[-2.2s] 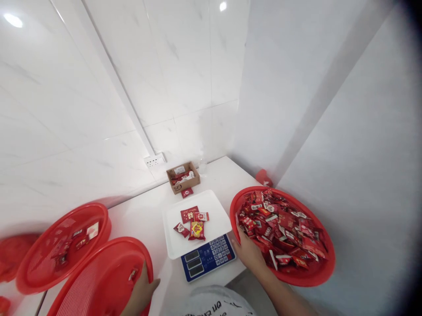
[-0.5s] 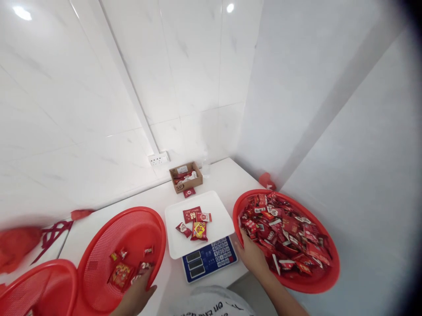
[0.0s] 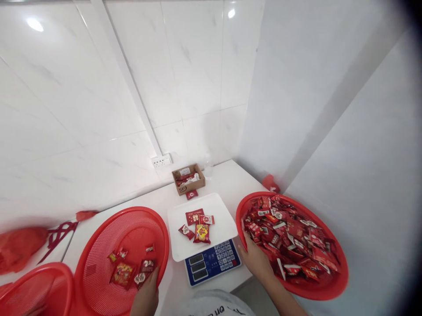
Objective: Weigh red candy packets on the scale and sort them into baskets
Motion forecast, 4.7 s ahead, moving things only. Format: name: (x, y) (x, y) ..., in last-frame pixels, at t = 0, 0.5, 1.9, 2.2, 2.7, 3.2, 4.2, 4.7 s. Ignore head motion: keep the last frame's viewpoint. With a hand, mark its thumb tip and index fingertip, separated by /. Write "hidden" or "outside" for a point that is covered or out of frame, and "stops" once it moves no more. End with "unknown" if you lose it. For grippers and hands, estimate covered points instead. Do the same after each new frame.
red perforated plastic basket: (123, 262) (122, 256) (129, 247) stops
bunch of red and yellow candy packets: (198, 226) (198, 226) (198, 226) (198, 226) (200, 225) (201, 222) (205, 219) (210, 221)

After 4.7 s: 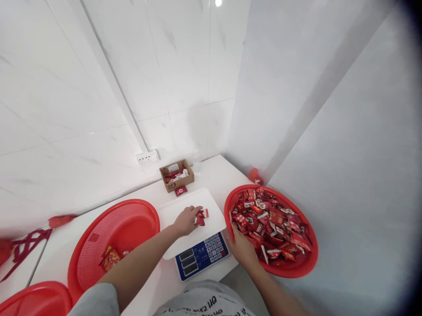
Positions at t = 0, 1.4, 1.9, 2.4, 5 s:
bunch of red and yellow candy packets: (199, 217) (133, 225) (139, 224) (81, 230) (81, 230)
left hand: (196, 226)/(201, 208) (137, 214)/(134, 214) (147, 223)/(140, 218) (159, 245)/(157, 231) unknown
right hand: (231, 237)/(231, 224) (231, 236)/(232, 225) (231, 237)/(233, 225) (231, 237)/(232, 225) (234, 226)/(232, 214)

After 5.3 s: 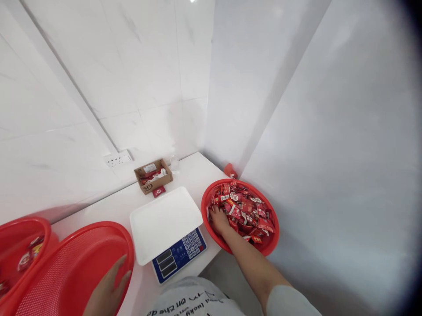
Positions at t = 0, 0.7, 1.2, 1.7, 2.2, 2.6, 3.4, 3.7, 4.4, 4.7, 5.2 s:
red perforated plastic basket: (79, 275) (64, 299) stops
narrow red and white candy packet: hidden (177, 215) (155, 226) (155, 226) (155, 226) (155, 226) (152, 222) (152, 223) (151, 226) stops
red candy packet with white lettering: hidden hidden hidden hidden (191, 218) (182, 226) (174, 233) (168, 236) stops
small red and cream candy packet: hidden hidden hidden hidden (181, 210) (157, 221) stops
pale orange candy packet: hidden hidden hidden hidden hidden hidden hidden hidden (216, 204) (188, 215) (186, 221)
left hand: (125, 271)/(123, 258) (166, 249)/(167, 232) (163, 256)/(166, 239) (157, 257)/(158, 241) (159, 258)/(161, 240) (165, 253)/(168, 233) (177, 231)/(178, 218) (165, 242)/(165, 226) (157, 257)/(157, 240) (159, 260)/(159, 242) (163, 256)/(165, 239)
right hand: (211, 219)/(208, 210) (193, 217)/(191, 201) (216, 225)/(210, 217) (212, 220)/(210, 218) (189, 205)/(189, 202) (184, 227)/(180, 218) (211, 221)/(208, 215) (209, 220)/(205, 212) (212, 208)/(212, 199) (184, 219)/(182, 212) (204, 214)/(201, 209)

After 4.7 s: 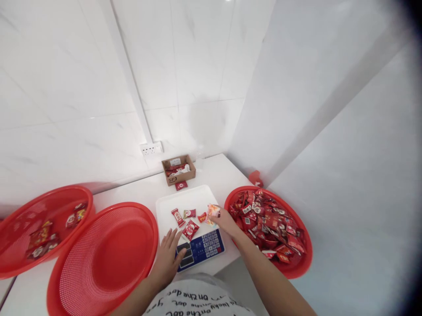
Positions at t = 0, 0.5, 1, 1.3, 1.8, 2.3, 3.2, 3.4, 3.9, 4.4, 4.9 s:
narrow red and white candy packet: (178, 217) (178, 217) (178, 217) (178, 217) (178, 217) (178, 217) (181, 209) hidden hidden hidden hidden
pale orange candy packet: (213, 213) (209, 218) (209, 218) (209, 218) (209, 218) (209, 218) (209, 218) (209, 217) (200, 223) stops
dark red candy packet: hidden hidden hidden hidden (237, 221) (201, 211) (202, 210) (204, 210) hidden hidden hidden
left hand: (181, 249)/(182, 233) (184, 246)/(187, 231) (190, 238)/(192, 223) (187, 255)/(190, 240) (186, 259)/(188, 245) (186, 257)/(189, 243) (206, 220)/(198, 202) (212, 217)/(203, 202) (202, 230)/(204, 209) (204, 223)/(200, 207) (201, 214)/(195, 201)
right hand: (210, 216)/(207, 209) (229, 216)/(225, 210) (235, 230)/(232, 221) (235, 228)/(229, 222) (237, 223)/(234, 221) (215, 212)/(216, 203) (225, 224)/(226, 216) stops

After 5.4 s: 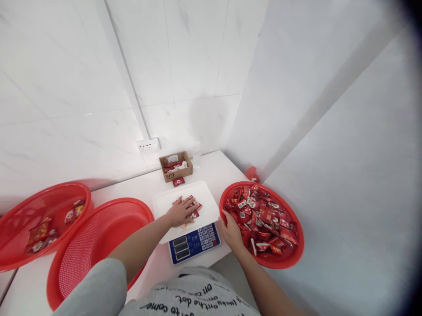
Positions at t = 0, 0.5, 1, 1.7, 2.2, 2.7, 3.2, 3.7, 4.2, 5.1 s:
pale orange candy packet: (187, 223) (179, 218) (172, 213) (172, 214) (170, 209) (168, 208) hidden hidden hidden (183, 200)
left hand: (196, 222)/(200, 206) (196, 217)/(195, 203) (200, 214)/(197, 201) (200, 212)/(195, 199) (194, 219)/(200, 207) (193, 207)/(183, 197) (191, 209)/(182, 196) (193, 214)/(188, 199) (194, 213)/(191, 203) (184, 211)/(182, 196)

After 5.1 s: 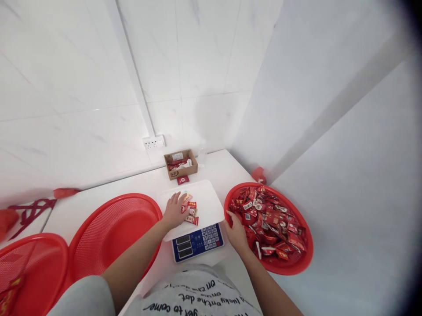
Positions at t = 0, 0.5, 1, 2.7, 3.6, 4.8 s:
pale orange candy packet: (187, 198) hidden hidden hidden (187, 207) (202, 203)
left hand: (188, 210)/(186, 194) (199, 214)/(196, 202) (189, 198)/(190, 198) (185, 208)/(187, 201) (182, 203)/(184, 197) (207, 215)/(205, 202)

